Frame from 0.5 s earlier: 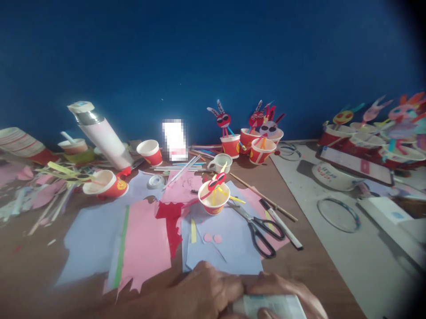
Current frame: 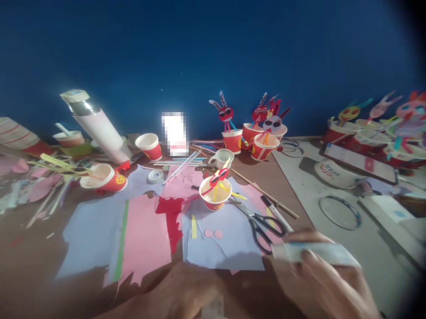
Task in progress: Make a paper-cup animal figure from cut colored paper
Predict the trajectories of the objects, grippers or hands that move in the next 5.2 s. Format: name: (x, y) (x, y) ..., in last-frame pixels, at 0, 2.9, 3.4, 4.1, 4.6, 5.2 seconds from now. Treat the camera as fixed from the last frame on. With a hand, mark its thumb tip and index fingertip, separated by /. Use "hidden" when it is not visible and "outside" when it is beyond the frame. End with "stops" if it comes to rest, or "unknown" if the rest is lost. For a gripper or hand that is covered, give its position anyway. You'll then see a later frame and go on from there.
white glue tube: (313, 253) hidden (235, 237) (225, 238) (226, 236) (224, 234)
left hand: (217, 302)/(214, 304) (245, 278)/(249, 259) (203, 248)/(214, 243) (207, 256)/(214, 245) (206, 252)/(216, 240) (207, 252)/(216, 240)

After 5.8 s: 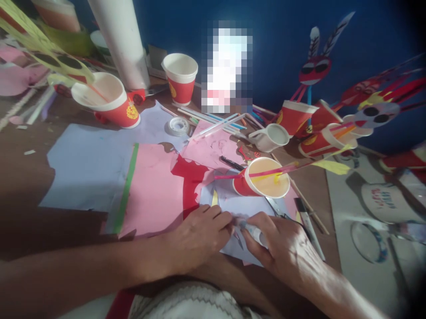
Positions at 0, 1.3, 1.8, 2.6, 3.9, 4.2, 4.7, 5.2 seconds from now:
white glue tube: (254, 233) (260, 229) (258, 233) (260, 230) (267, 230) (278, 228) (300, 247) (384, 273)
clear glue cap: hidden hidden hidden hidden hidden hidden (227, 234) (236, 227)
left hand: (223, 236)/(230, 230) (221, 235)/(232, 229) (220, 235)/(229, 230) (213, 234)/(225, 230) (214, 228)/(227, 226) (216, 228)/(224, 228) (243, 239)/(243, 239) (258, 236)/(251, 242)
right hand: (249, 230)/(249, 228) (253, 226)/(257, 225) (252, 230)/(254, 229) (253, 227)/(258, 227) (258, 230)/(260, 225) (272, 226)/(273, 225) (296, 246)/(294, 240) (370, 269)/(369, 265)

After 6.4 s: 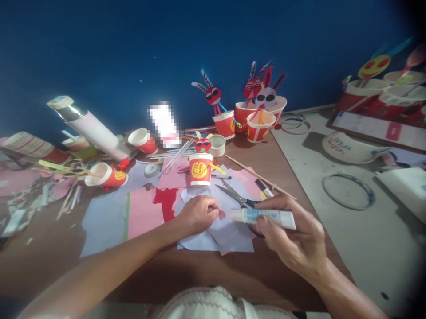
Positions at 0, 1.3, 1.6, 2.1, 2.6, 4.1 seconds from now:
white glue tube: (264, 217) (238, 197) (240, 197) (233, 199) (231, 200) (239, 203)
left hand: (216, 212)/(217, 218) (225, 216)/(225, 215) (210, 207)/(215, 210) (221, 211)/(223, 212) (219, 210)/(226, 213) (193, 213)/(198, 216)
right hand: (259, 217)/(259, 215) (243, 196)/(240, 194) (246, 196)/(242, 195) (238, 199)/(235, 197) (236, 199)/(232, 197) (240, 202)/(238, 199)

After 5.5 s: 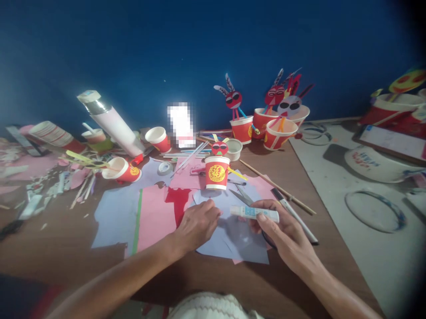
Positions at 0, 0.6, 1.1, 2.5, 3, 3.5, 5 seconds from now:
white glue tube: (256, 214) (247, 214) (225, 210) (221, 207) (227, 208) (223, 204) (222, 206)
left hand: (216, 214)/(217, 218) (206, 224)/(214, 220) (200, 229)/(203, 232) (206, 230)/(204, 224) (205, 230)/(206, 219) stops
right hand: (258, 213)/(254, 209) (241, 216)/(244, 211) (220, 214)/(224, 208) (214, 211)/(219, 205) (220, 212)/(226, 208) (215, 208)/(221, 203) (215, 211)/(221, 205)

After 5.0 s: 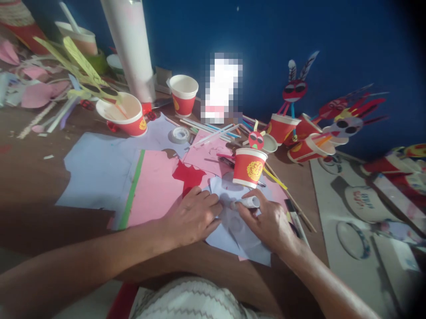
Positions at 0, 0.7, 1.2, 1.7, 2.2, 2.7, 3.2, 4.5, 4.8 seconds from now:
white glue tube: (248, 203) (260, 199) (258, 207) (258, 209) (268, 210) (297, 217) (308, 222) (297, 220) (296, 220)
small pink paper circle: (234, 206) (241, 203) (233, 208) (229, 207) (232, 207) (227, 202) (225, 200) stops
left hand: (222, 220)/(221, 210) (221, 220)/(223, 207) (229, 217)/(228, 213) (229, 214)/(230, 218) (229, 209)/(230, 214) (231, 203)/(219, 209) (228, 200)/(221, 204) (228, 201)/(228, 205) (228, 202)/(225, 204)
right hand: (240, 205)/(245, 201) (254, 198)/(257, 200) (253, 204)/(254, 205) (253, 209)/(255, 209) (265, 208)/(264, 208) (295, 215)/(291, 219) (307, 221)/(301, 222) (296, 218)/(289, 217) (294, 217)/(288, 217)

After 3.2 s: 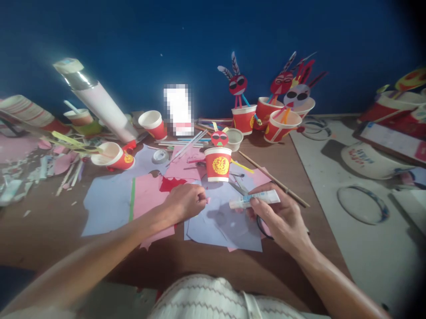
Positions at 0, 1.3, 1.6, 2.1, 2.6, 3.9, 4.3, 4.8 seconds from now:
white glue tube: (255, 199) (250, 200) (249, 200) (248, 200) (248, 201) (249, 214) (251, 212) (231, 208)
left hand: (205, 199)/(200, 205) (203, 200)/(206, 203) (204, 201)/(203, 204) (202, 202)/(198, 202) (207, 204)/(203, 201) (217, 206)/(216, 198) (218, 210)/(218, 200) (227, 207)/(227, 201)
right hand: (251, 198)/(252, 201) (246, 199)/(247, 200) (245, 199)/(246, 200) (244, 200)/(246, 201) (243, 200)/(244, 202) (245, 217)/(246, 210) (246, 214)/(247, 206) (250, 211)/(233, 208)

